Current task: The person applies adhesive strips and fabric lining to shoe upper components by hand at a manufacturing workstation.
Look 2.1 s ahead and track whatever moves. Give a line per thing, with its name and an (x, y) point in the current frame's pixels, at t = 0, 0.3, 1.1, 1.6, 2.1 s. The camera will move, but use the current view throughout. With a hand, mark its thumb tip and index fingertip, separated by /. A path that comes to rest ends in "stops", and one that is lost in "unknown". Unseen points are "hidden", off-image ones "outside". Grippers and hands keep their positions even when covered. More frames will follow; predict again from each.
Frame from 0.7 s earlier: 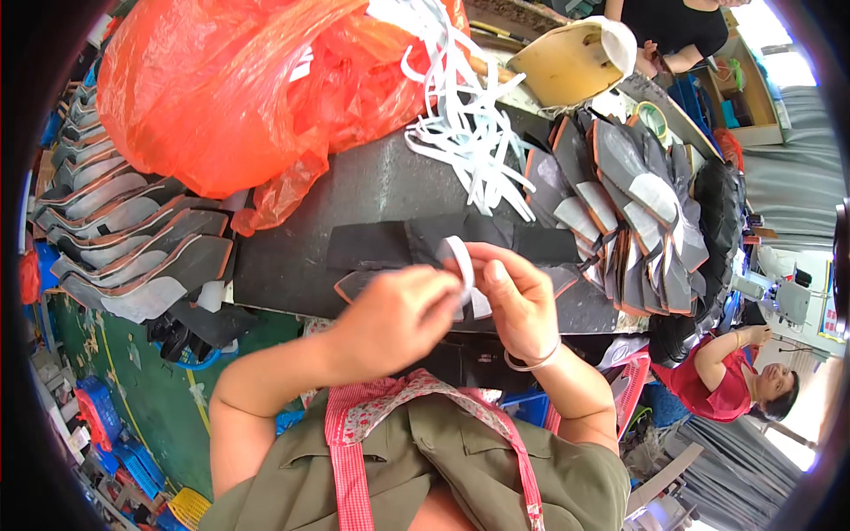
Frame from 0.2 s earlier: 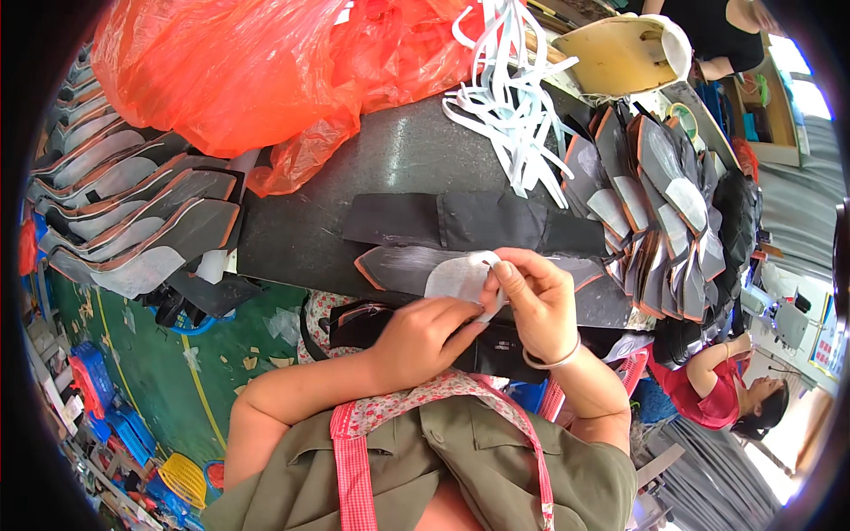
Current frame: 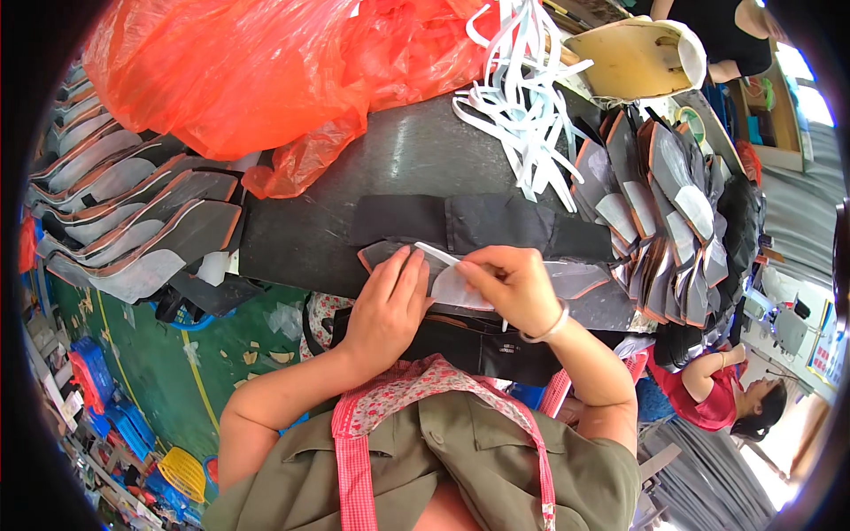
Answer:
white adhesive strip: (458, 264) (452, 260) (484, 264) stops
left hand: (423, 301)/(423, 267) (421, 305)/(421, 268) (440, 314)/(447, 265) (493, 316)/(505, 268) (482, 309)/(503, 278)
right hand: (463, 269)/(464, 270) (453, 266)/(455, 265) (515, 271)/(525, 261) (548, 277)/(563, 267) (548, 261)/(574, 257)

